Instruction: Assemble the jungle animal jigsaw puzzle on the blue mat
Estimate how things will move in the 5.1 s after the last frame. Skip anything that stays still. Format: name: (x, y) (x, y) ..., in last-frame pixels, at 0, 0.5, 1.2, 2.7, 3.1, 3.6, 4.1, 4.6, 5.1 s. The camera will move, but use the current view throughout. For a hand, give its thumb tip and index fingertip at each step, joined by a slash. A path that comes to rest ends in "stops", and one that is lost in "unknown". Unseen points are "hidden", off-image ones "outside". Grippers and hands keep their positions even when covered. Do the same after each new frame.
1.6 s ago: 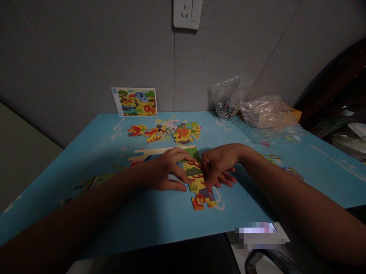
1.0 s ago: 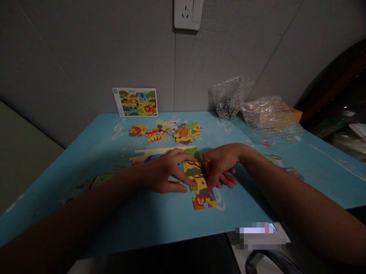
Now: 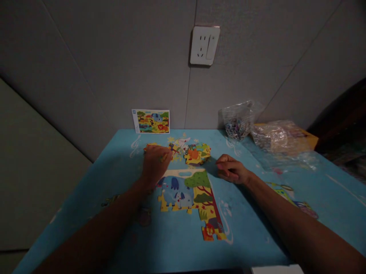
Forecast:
red lion-body puzzle piece: (152, 151) (150, 148) (158, 150) (189, 179) (185, 211) (189, 223) (191, 226) stops
left hand: (170, 154)/(171, 156) (152, 150)/(149, 145) (158, 149)/(155, 144) (185, 180)/(179, 178) (183, 184)/(182, 185) (185, 220)/(184, 206) (184, 223)/(179, 206) (184, 226)/(180, 207) (183, 221)/(179, 206)
right hand: (217, 166)/(227, 175) (220, 167)/(231, 177) (198, 169)/(205, 176) (193, 171)/(199, 178) (188, 200)/(200, 201) (192, 216)/(201, 210) (193, 218)/(203, 207) (195, 216)/(205, 207) (199, 209)/(207, 207)

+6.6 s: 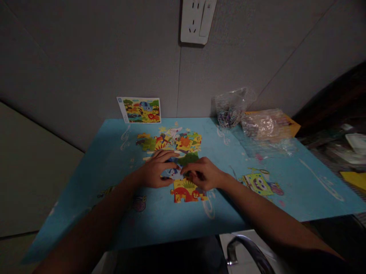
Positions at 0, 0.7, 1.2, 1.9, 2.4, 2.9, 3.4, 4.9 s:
partly assembled jungle puzzle: (182, 171) (179, 175) (180, 171) (180, 168) (180, 169) (180, 174) (179, 178) (180, 179)
left hand: (170, 179)/(176, 171) (172, 175)/(177, 167) (150, 145)/(148, 138) (156, 145)/(153, 138) (163, 156)/(166, 150) (163, 160)/(167, 155) (154, 144)/(144, 136) (157, 146)/(150, 137)
right hand: (194, 177)/(181, 175) (195, 186)/(184, 189) (196, 162)/(189, 162) (193, 162)/(187, 161) (187, 166)/(186, 160) (188, 164)/(183, 156) (188, 167)/(185, 157) (185, 178)/(180, 164)

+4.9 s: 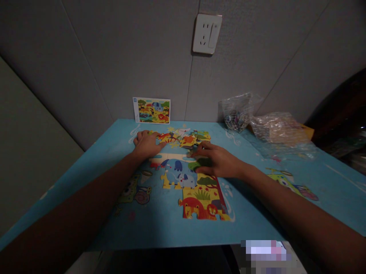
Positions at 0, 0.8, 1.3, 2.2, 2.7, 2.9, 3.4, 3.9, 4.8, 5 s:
orange animal puzzle piece: (188, 140) (187, 141) (184, 142) (179, 139) hidden hidden hidden hidden hidden hidden
green and blue puzzle piece: hidden hidden hidden (196, 137) (184, 141) (180, 147) hidden hidden hidden hidden
teal and green puzzle piece: hidden hidden hidden hidden hidden hidden (193, 136) (199, 138) (182, 142) (183, 145)
left hand: (165, 142)/(159, 135) (175, 150)/(178, 141) (178, 152)/(182, 135) (172, 146)/(176, 136) (176, 150)/(179, 128) (176, 152)/(181, 143) (176, 149)/(180, 144) (175, 148)/(179, 137) (175, 150)/(181, 133) (175, 151)/(180, 144)
right hand: (195, 173)/(190, 159) (189, 151)/(190, 141) (187, 153)/(187, 137) (201, 142)/(200, 132) (188, 148)/(183, 139) (187, 151)/(183, 142) (196, 141)/(197, 135) (199, 144)/(197, 131) (188, 152)/(183, 148) (193, 147)/(187, 141)

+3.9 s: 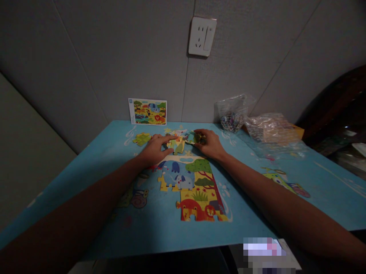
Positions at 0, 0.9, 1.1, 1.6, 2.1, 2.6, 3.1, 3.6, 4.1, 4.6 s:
teal and green puzzle piece: (196, 139) (179, 143) (180, 146) (180, 145) hidden hidden hidden hidden hidden hidden
green and cream puzzle piece: hidden hidden hidden (193, 139) (177, 145) (179, 145) (176, 143) hidden hidden hidden
yellow and dark blue puzzle piece: hidden hidden hidden hidden hidden (194, 138) (191, 139) (175, 141) stops
left hand: (171, 150)/(176, 138) (172, 152)/(178, 134) (172, 152)/(177, 145) (172, 150)/(177, 144) (171, 149)/(176, 135) (172, 149)/(175, 136) (170, 146)/(173, 134) (170, 148)/(173, 132) (171, 149)/(178, 146) (170, 146)/(176, 134)
right hand: (196, 145)/(194, 132) (185, 153)/(180, 149) (190, 148)/(184, 142) (193, 144)/(192, 137) (181, 155)/(178, 146) (194, 139)/(193, 131) (195, 142)/(194, 137) (183, 154)/(180, 146) (196, 146)/(194, 137) (196, 145)/(194, 139)

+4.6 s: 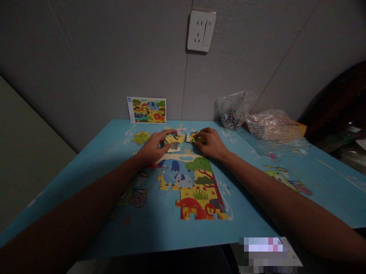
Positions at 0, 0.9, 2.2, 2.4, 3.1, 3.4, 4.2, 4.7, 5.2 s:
yellow grass puzzle piece: (192, 138) (178, 143) stops
right hand: (196, 143)/(194, 137) (177, 157)/(175, 137) (185, 143)/(177, 133) (185, 145)/(174, 134) (186, 143)/(180, 134) (187, 142)/(181, 133) (188, 144)/(188, 138) (188, 146)/(180, 143) (185, 147)/(180, 138)

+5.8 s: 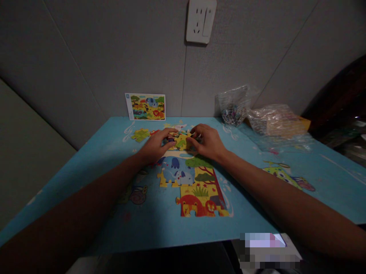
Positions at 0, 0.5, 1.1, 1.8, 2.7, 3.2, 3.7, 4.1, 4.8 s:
multicolored animal puzzle piece: hidden hidden hidden (198, 134) (197, 134) (197, 134) (193, 131) (177, 139) (176, 139)
right hand: (188, 139)/(192, 139) (191, 137)/(191, 136) (188, 139)/(186, 132) (200, 128)/(201, 131) (200, 139)/(196, 134) (200, 139)/(197, 131) (188, 137)/(192, 122) (190, 141)/(188, 127) (194, 135)/(199, 120)

